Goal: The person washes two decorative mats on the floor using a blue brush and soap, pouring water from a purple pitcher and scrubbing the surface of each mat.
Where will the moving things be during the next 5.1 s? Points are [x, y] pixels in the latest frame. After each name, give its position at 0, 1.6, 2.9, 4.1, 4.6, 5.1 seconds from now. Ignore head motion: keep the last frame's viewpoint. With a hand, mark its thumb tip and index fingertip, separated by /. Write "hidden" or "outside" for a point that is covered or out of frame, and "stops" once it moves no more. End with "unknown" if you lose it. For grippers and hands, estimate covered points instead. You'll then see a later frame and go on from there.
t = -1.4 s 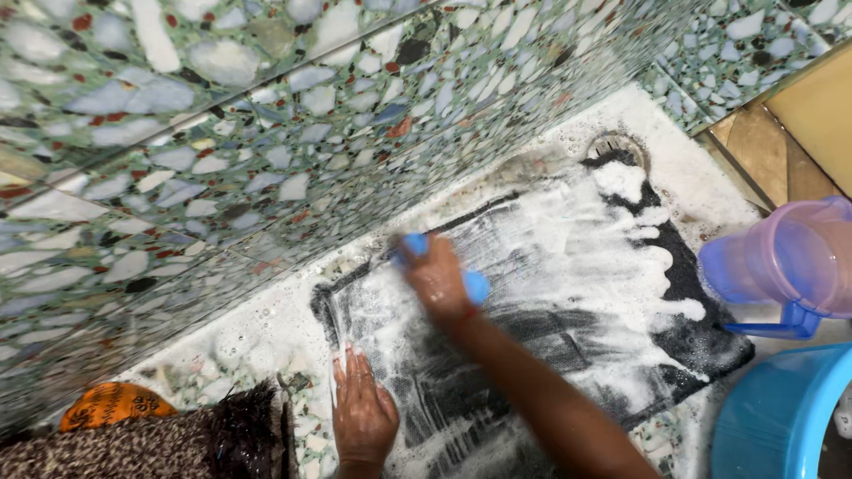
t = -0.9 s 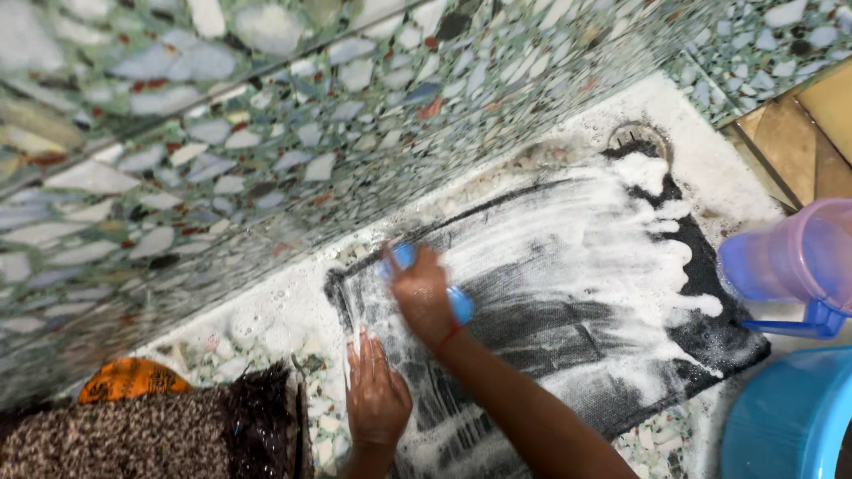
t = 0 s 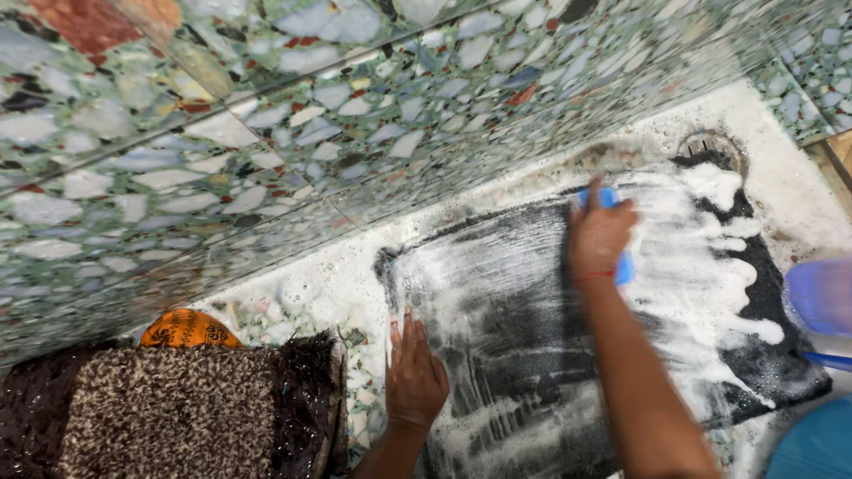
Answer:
blue scrub brush: [608, 237] [565, 224] [624, 265] [504, 296] [459, 363] [424, 324]
left hand: [428, 350]/[411, 318] [422, 344]/[401, 314] [430, 349]/[408, 313] [375, 286]/[364, 248] [394, 270]/[401, 237] [398, 243]/[390, 245]
right hand: [552, 211]/[582, 184] [523, 207]/[534, 174] [582, 243]/[598, 215] [464, 307]/[463, 258] [422, 365]/[429, 325] [378, 339]/[390, 292]

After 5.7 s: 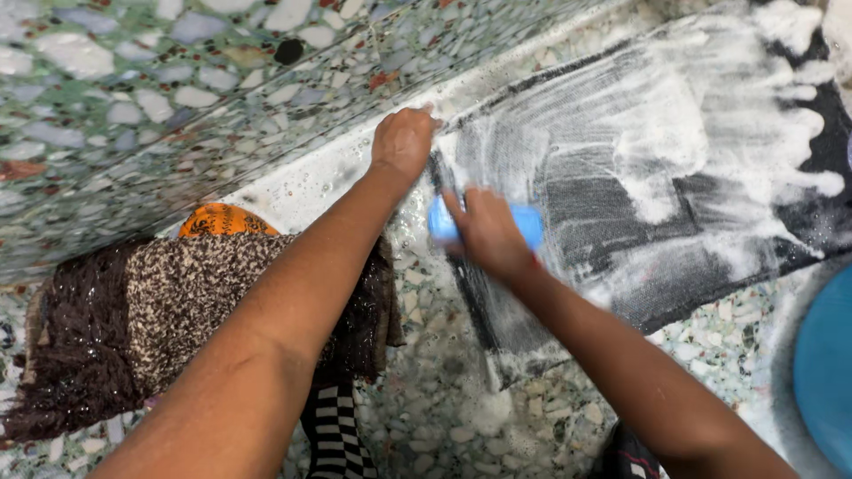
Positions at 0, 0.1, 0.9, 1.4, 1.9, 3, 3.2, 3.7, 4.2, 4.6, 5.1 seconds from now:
blue scrub brush: [485, 222] [503, 283] [765, 228] [760, 255] [760, 250] [594, 247] [774, 182] [812, 150] [768, 123] [642, 124] [539, 148]
black rectangular mat: [632, 190] [632, 190] [632, 190] [632, 190] [635, 197] [627, 230] [641, 205] stops
left hand: [432, 119]/[433, 126] [429, 123]/[431, 123] [521, 233]/[502, 185] [535, 239]/[517, 186] [499, 368]/[537, 343] [498, 269]/[489, 222] [487, 278]/[470, 231] [495, 281]/[474, 239] [481, 284]/[468, 246] [497, 284]/[480, 242] [473, 223]/[433, 183]
right hand: [441, 248]/[448, 204] [464, 309]/[465, 262] [697, 205]/[730, 181] [696, 228]/[726, 203] [706, 219]/[742, 193] [562, 225]/[559, 205] [717, 157]/[750, 128] [736, 119]/[753, 91] [714, 96]/[730, 70] [602, 123]/[590, 100] [519, 140]/[501, 116]

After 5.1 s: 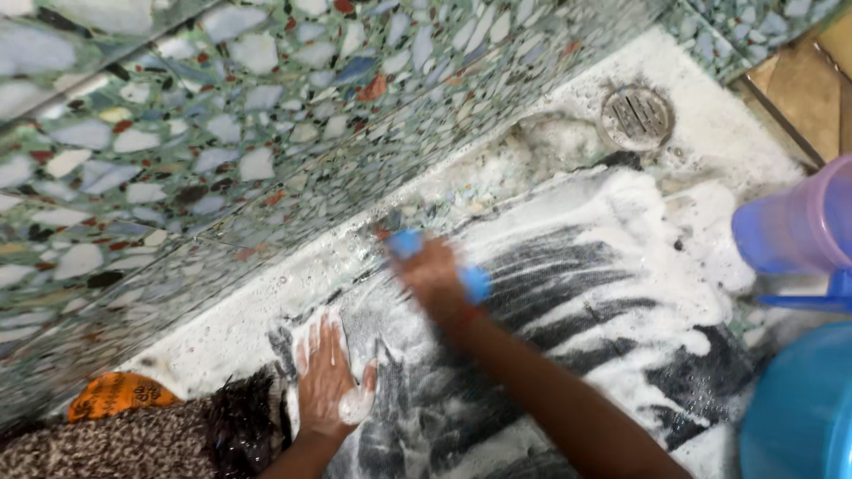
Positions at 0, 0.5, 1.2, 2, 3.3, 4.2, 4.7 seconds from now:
blue scrub brush: [441, 265] [407, 284] [537, 215] [565, 258] [467, 250] [578, 214] [673, 278]
right hand: [421, 258]/[398, 239] [424, 263]/[407, 238] [513, 208]/[497, 189] [536, 245]/[527, 219] [453, 237]/[456, 229] [536, 197]/[548, 172] [635, 246]/[653, 224]

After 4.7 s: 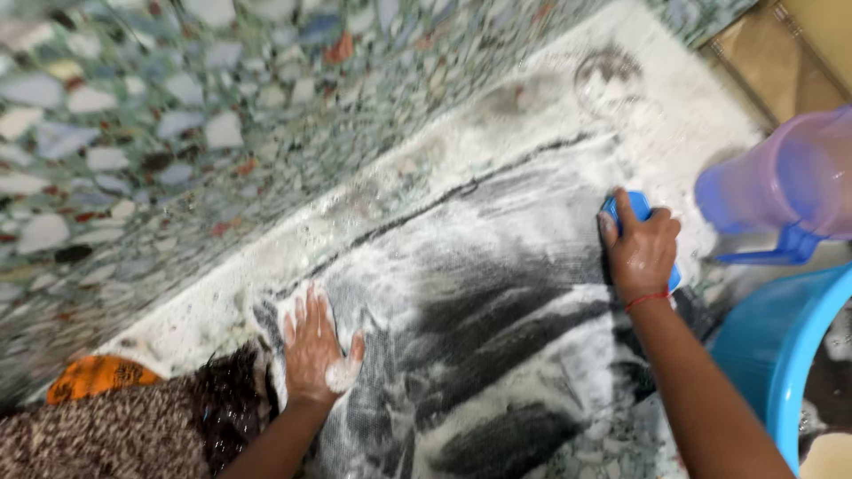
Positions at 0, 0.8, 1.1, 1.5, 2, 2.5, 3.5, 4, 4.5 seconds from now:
blue scrub brush: [642, 239] [636, 244] [561, 293] [500, 296] [544, 391] [544, 328] [553, 390] [545, 233] [555, 193]
black rectangular mat: [482, 319] [472, 328] [417, 325] [374, 314] [395, 323] stops
left hand: [358, 327]/[315, 291] [297, 309]/[299, 299] [210, 262]/[200, 251] [461, 393]/[471, 349] [471, 478]/[527, 419] [487, 462]/[528, 412] outside/[538, 437] outside/[553, 449] outside/[561, 444]
right hand: [605, 212]/[621, 189] [597, 225]/[611, 199] [520, 281]/[526, 247] [457, 300]/[459, 258] [495, 406]/[493, 365] [489, 339]/[496, 300] [502, 390]/[499, 360] [500, 252]/[496, 227] [501, 208]/[512, 196]

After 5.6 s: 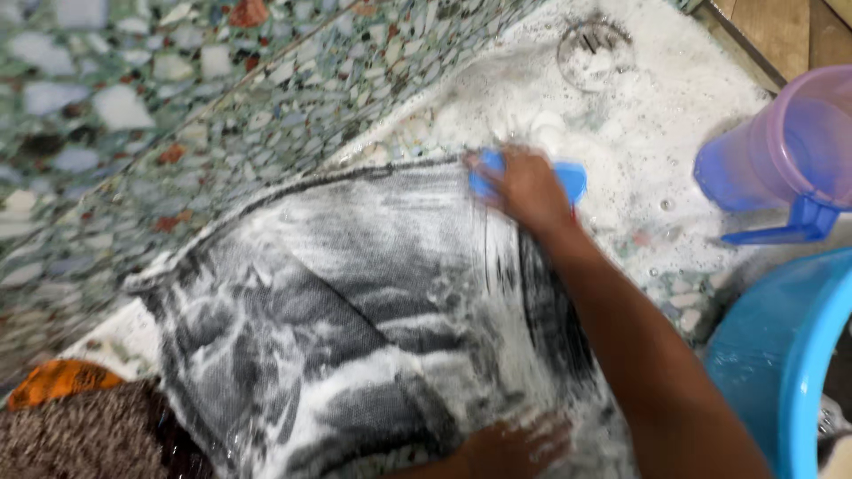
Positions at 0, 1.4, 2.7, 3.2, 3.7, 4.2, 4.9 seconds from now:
blue scrub brush: [527, 178] [563, 373] [517, 375] [528, 333] [523, 218] [547, 129] [536, 145]
left hand: outside/[564, 436] outside/[569, 436] [561, 462]/[570, 420] [553, 462]/[571, 420] [551, 467]/[574, 425] stops
right hand: [474, 206]/[468, 183] [518, 367]/[492, 354] [460, 376]/[444, 347] [473, 332]/[463, 318] [477, 233]/[465, 203] [489, 164]/[484, 127] [483, 166]/[480, 132]

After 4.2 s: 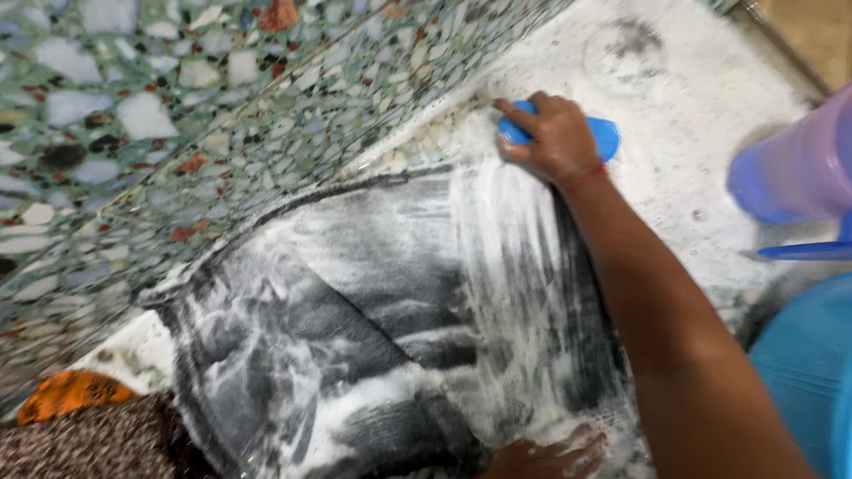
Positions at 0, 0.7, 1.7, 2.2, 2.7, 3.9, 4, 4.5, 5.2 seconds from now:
blue scrub brush: [559, 133] [547, 149] [620, 421] [615, 407] [634, 366] [638, 363] [591, 373] [604, 361] [654, 455]
black rectangular mat: [386, 326] [386, 326] [386, 326] [401, 324] [391, 335] [386, 347] stops
left hand: [562, 475]/[588, 432] [558, 476]/[590, 433] outside/[566, 461] [383, 453]/[415, 402] [347, 474]/[356, 467] [414, 448]/[378, 378] [424, 446]/[388, 371] [418, 449]/[388, 382] [375, 460]/[395, 387]
right hand: [499, 168]/[495, 131] [493, 171]/[491, 136] [556, 416]/[554, 380] [558, 366]/[578, 340] [570, 336]/[583, 307] [564, 328]/[583, 307] [521, 343]/[529, 321] [550, 323]/[572, 297] [607, 380]/[634, 362]

